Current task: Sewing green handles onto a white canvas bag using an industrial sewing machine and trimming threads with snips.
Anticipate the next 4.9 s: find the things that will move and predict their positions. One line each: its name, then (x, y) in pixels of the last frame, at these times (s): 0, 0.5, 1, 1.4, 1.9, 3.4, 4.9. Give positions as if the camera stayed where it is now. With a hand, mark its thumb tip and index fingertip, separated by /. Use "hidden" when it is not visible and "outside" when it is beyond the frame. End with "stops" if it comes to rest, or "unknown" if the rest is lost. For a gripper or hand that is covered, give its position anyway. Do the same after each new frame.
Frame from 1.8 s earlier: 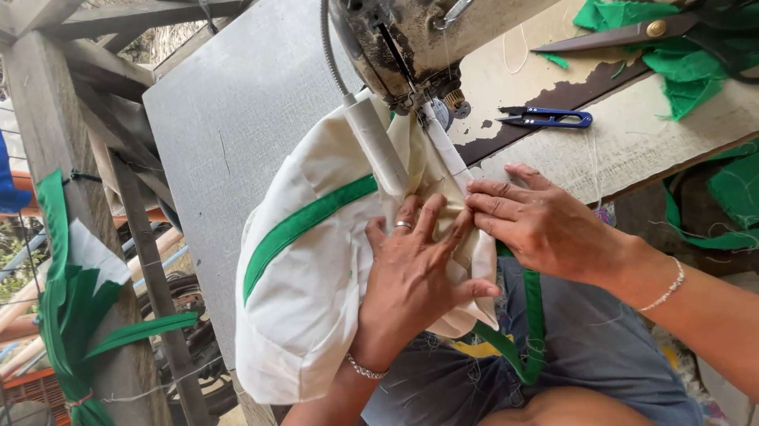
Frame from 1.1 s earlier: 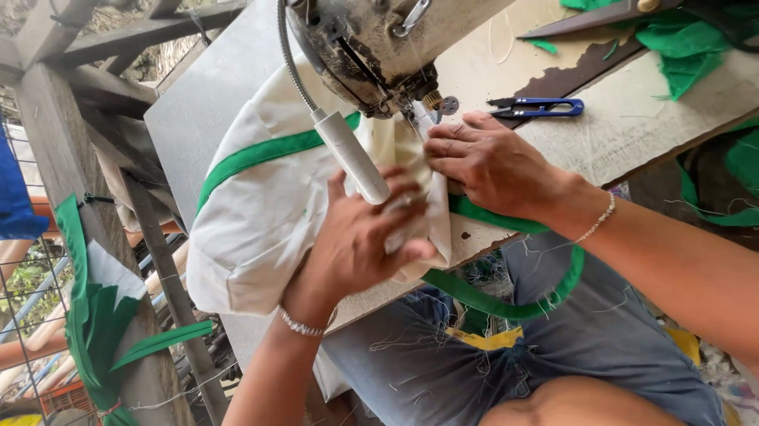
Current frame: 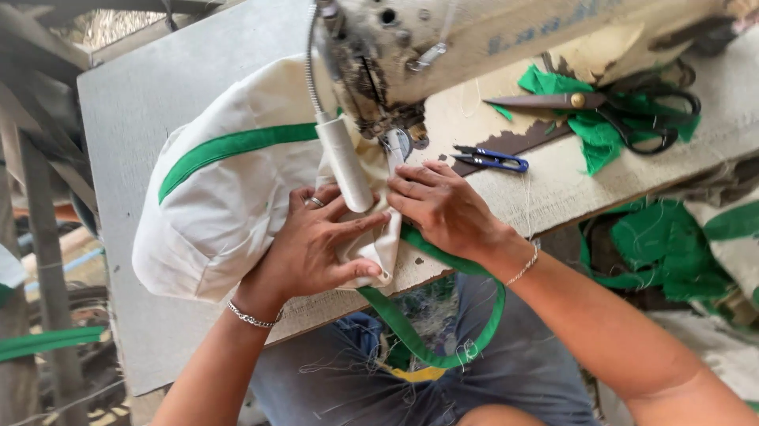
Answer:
white canvas bag with green handles: (270, 183) (266, 179) (246, 183) (266, 236) (287, 261) (288, 262) (280, 281)
left hand: (383, 275)/(391, 212) (385, 265)/(386, 209) (342, 287)/(305, 283) (353, 368)/(384, 343) (446, 372)/(425, 377) (410, 287)/(421, 262) (394, 346)/(374, 343)
right hand: (396, 203)/(385, 198) (393, 197)/(393, 196) (370, 312)/(367, 234) (342, 370)/(332, 342) (418, 315)/(402, 305) (436, 311)/(418, 279) (400, 300)/(384, 294)

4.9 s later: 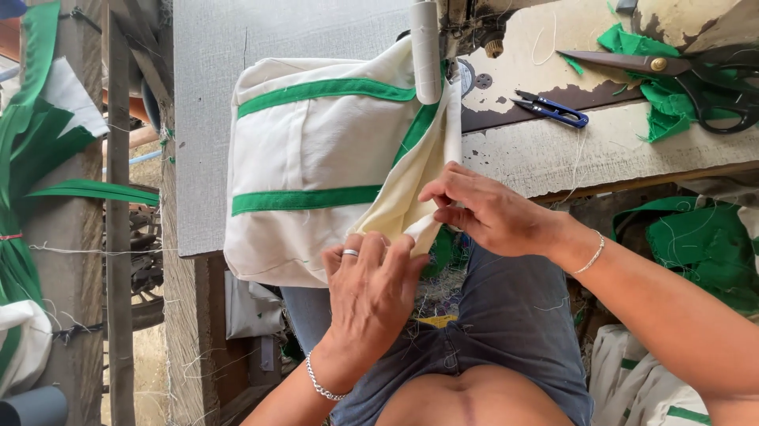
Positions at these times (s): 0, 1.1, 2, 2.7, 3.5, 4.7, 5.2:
white canvas bag with green handles: (334, 168) (326, 168) (330, 139) (319, 151) (313, 154) (337, 168) (347, 165)
left hand: (422, 253)/(407, 243) (426, 258)/(401, 276) (375, 265)/(373, 216) (393, 254)/(387, 263) (384, 249)/(377, 261) (445, 209)/(453, 173) (458, 190)/(457, 139)
right hand: (438, 213)/(424, 205) (414, 267)/(410, 229) (407, 247)/(403, 242) (418, 239)/(413, 243) (389, 245)/(394, 239) (439, 257)/(433, 254) (458, 256)/(450, 251)

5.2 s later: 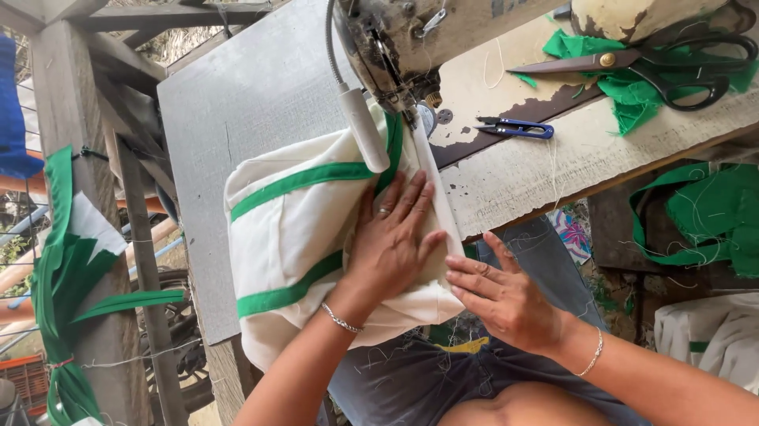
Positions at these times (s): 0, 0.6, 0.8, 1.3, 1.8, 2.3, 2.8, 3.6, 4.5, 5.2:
white canvas bag with green handles: (334, 234) (321, 227) (308, 258) (335, 246) (331, 246) (332, 241) (331, 233) (347, 235) (346, 220) (342, 214)
left hand: (444, 232)/(431, 182) (419, 269)/(426, 254) (492, 360)/(501, 303) (187, 256)/(193, 236) (440, 263)/(441, 213) (453, 227)/(432, 173) (436, 297)/(447, 270) (437, 223)/(439, 197) (431, 203)/(436, 181) (428, 203)/(433, 180)
right hand: (460, 296)/(450, 293) (427, 285)/(422, 286) (402, 233)/(424, 253) (451, 301)/(441, 300) (465, 302)/(447, 293) (466, 298)/(452, 295) (463, 290)/(450, 285) (499, 289)/(471, 280) (480, 269)/(460, 264) (475, 264)/(455, 257)

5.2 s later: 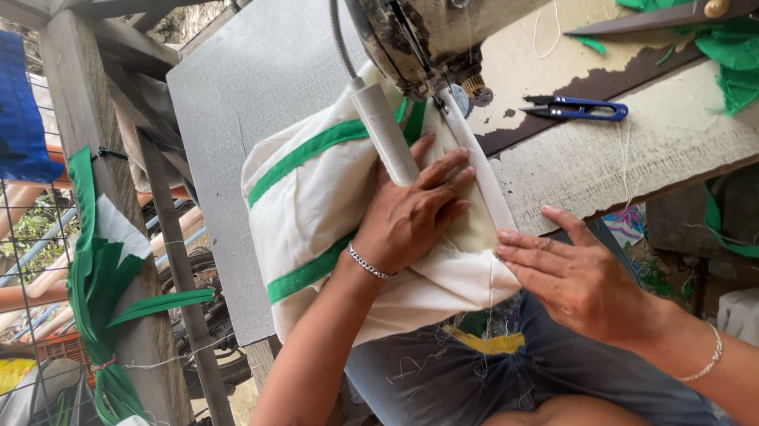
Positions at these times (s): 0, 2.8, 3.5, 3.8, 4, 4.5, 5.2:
white canvas bag with green handles: (365, 219) (367, 123) (312, 220) (321, 207) (323, 208) (326, 215) (319, 204)
green zipper panel: hidden (253, 349) (467, 243) (466, 242) (474, 236) (478, 247) (441, 220)
left hand: (465, 202)/(471, 174) (247, 354)/(226, 333) (412, 184)/(424, 162) (431, 115)/(386, 166) (444, 153)/(422, 130) (483, 183)/(468, 161) (421, 169)/(432, 116)
right hand: (524, 276)/(500, 267) (507, 210)/(499, 192) (497, 259)/(461, 255) (494, 271)/(469, 254) (489, 279)/(474, 263) (490, 279)/(469, 257) (494, 259)/(459, 250)

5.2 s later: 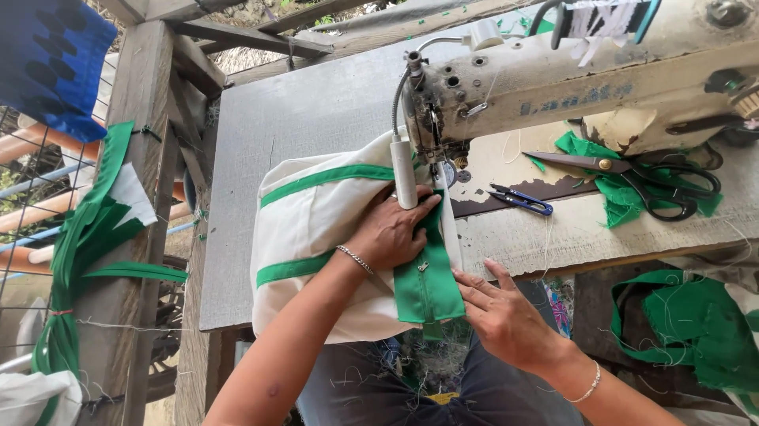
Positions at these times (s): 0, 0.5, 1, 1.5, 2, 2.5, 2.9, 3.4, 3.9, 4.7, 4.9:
green zipper panel: (428, 272) (428, 268) (431, 271) (430, 269) (432, 268) (430, 266) (429, 270) (434, 267) (445, 266) stops
left hand: (423, 231)/(440, 197) (424, 233)/(439, 202) (426, 232)/(440, 204) (423, 230)/(436, 197) (424, 232)/(433, 203) (423, 230)/(431, 202) (426, 232)/(434, 204) (426, 232)/(435, 200) (440, 225)/(440, 193) (439, 219)/(436, 192) (440, 218)/(434, 189)

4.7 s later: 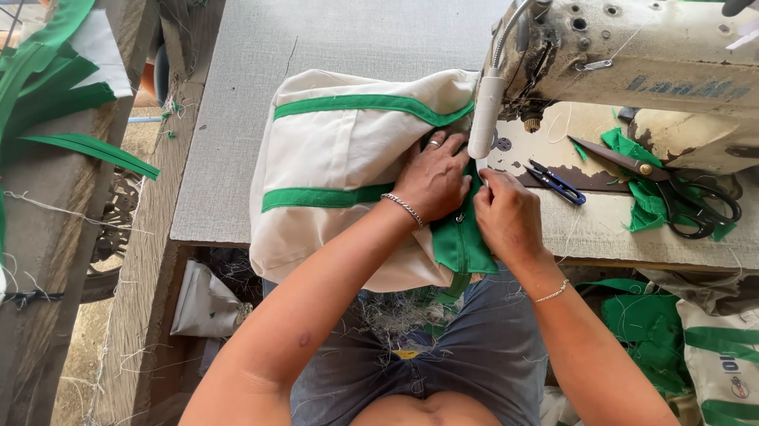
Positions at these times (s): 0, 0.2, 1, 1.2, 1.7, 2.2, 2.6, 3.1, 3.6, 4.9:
white canvas bag with green handles: (362, 178) (362, 177) (365, 173) (368, 169) (378, 161) (389, 164) (402, 182) (400, 185) (371, 175) (378, 174)
green zipper panel: (460, 231) (460, 230) (458, 234) (452, 232) (465, 192) (465, 193) (473, 199) (473, 210) (450, 204) (461, 183)
left hand: (468, 181)/(472, 152) (468, 180)/(471, 148) (467, 204)/(472, 187) (463, 203)/(476, 182) (422, 197)/(434, 190) (407, 216)/(444, 186) (444, 316)/(439, 318) (363, 253)/(419, 220) (389, 266)/(409, 255) (463, 230)/(461, 237)
right hand: (486, 186)/(481, 172) (475, 192)/(474, 182) (474, 195)/(475, 186) (473, 192)/(474, 183) (514, 232)/(511, 223) (465, 284)/(473, 265) (475, 282)/(463, 253) (477, 317)/(475, 316) (438, 317)/(426, 314) (439, 272)/(442, 262)

